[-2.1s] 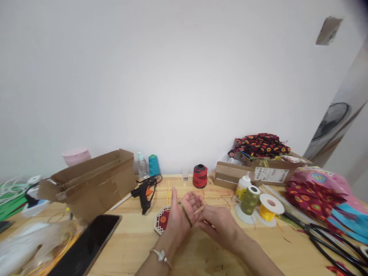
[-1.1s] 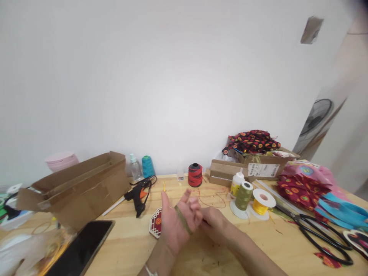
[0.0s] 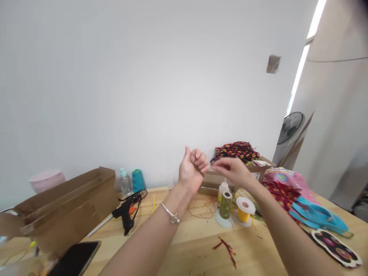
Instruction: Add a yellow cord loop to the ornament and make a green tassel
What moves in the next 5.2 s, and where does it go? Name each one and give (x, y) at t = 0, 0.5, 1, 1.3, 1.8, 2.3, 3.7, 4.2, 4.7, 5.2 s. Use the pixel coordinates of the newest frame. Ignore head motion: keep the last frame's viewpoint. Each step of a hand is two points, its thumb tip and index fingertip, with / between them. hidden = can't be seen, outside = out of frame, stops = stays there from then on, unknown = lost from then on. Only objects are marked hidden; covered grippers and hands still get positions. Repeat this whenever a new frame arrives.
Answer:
green thread bundle: (199, 170) (89, 117) (167, 217) (155, 226) (177, 252) (162, 237) (182, 205) (162, 194) (165, 211) (183, 242)
right hand: (213, 167)/(213, 170) (237, 137)/(228, 143) (175, 216)/(156, 225) (171, 238)/(171, 249) (179, 227)/(180, 231) unknown

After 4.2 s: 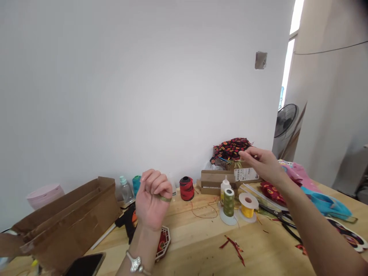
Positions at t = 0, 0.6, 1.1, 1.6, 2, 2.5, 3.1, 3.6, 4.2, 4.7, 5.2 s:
green thread bundle: (162, 198) (167, 215) (188, 245) (188, 208) (195, 209) (212, 196) (187, 156) (201, 192) (196, 160) (211, 194) (212, 180)
left hand: (150, 175)/(145, 185) (162, 189)/(171, 186) (179, 209)/(206, 225) (173, 180)/(196, 188) (186, 179)/(207, 190) (220, 168)/(233, 196) (169, 127)/(196, 128) (187, 166)/(213, 173) (178, 139)/(201, 139) (204, 164)/(230, 182) (193, 151)/(224, 160)
right hand: (238, 154)/(240, 161) (183, 227)/(181, 243) (185, 223)/(187, 226) unknown

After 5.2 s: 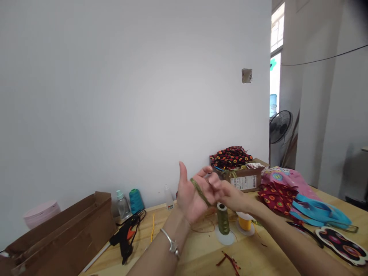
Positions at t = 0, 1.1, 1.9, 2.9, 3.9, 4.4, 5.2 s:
green thread bundle: (200, 192) (195, 195) (206, 226) hidden (174, 216) (192, 260) (177, 266)
green thread spool: (223, 220) (223, 220) (223, 220) (222, 231) (225, 222) (224, 220) (223, 215)
left hand: (183, 164)/(211, 173) (176, 166)/(207, 179) (194, 189)/(227, 222) (196, 180)/(208, 201) (169, 186)/(183, 177) (212, 269)/outside (177, 233)/outside

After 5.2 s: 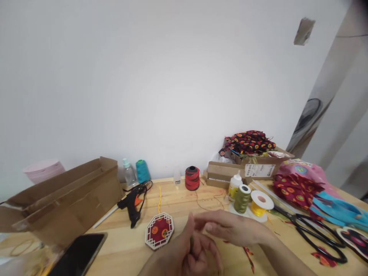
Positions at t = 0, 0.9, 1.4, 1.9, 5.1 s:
green thread bundle: (191, 245) (189, 260) (187, 260) (187, 265) hidden
left hand: (190, 211)/(219, 265) (179, 216)/(222, 261) (176, 222)/outside (182, 227)/outside unknown
right hand: (210, 225)/(197, 221) (197, 237)/(196, 240) (201, 244)/(188, 234) (200, 257)/(192, 247) unknown

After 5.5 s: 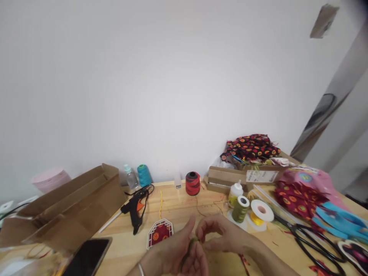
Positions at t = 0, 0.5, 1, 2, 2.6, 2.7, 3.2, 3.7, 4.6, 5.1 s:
green thread bundle: (189, 251) (192, 253) (198, 260) (204, 264) (204, 266) (211, 263) (199, 242) (199, 241) (216, 225) (216, 217)
left hand: (190, 215)/outside (187, 208)/(225, 271) (197, 212)/(232, 270) (204, 221)/outside (208, 231)/(211, 264) (197, 222)/(201, 241) (200, 241)/(207, 226) (199, 227)/(206, 223) (214, 207)/(227, 228) (213, 201)/(230, 212)
right hand: (204, 251)/(199, 243) (199, 234)/(199, 237) (207, 247)/(199, 245) (219, 259)/(219, 266) (218, 259)/(228, 274) (219, 253)/(230, 266) (206, 232)/(206, 232) (206, 228)/(209, 226) (223, 203)/(224, 207) (227, 201)/(230, 203)

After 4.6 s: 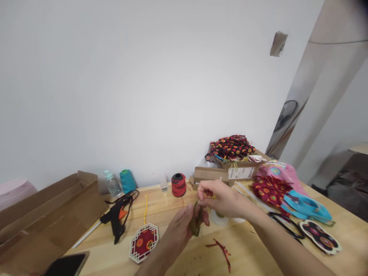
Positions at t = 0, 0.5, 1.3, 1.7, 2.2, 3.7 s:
green thread bundle: (196, 219) (197, 213) (197, 214) (196, 217) (194, 217) (187, 199)
large black-handled scissors: (281, 221) (281, 221) (281, 221) (281, 221) (281, 221) (300, 229)
left hand: (194, 203)/(206, 221) (194, 198)/(210, 207) (200, 205)/(207, 217) (199, 209)/(204, 222) (201, 208)/(205, 219) (187, 193)/(188, 193)
right hand: (203, 199)/(204, 202) (207, 197)/(209, 198) (205, 199)/(205, 200) (202, 203)/(203, 201) (203, 191)/(203, 190) (307, 243)/(293, 231)

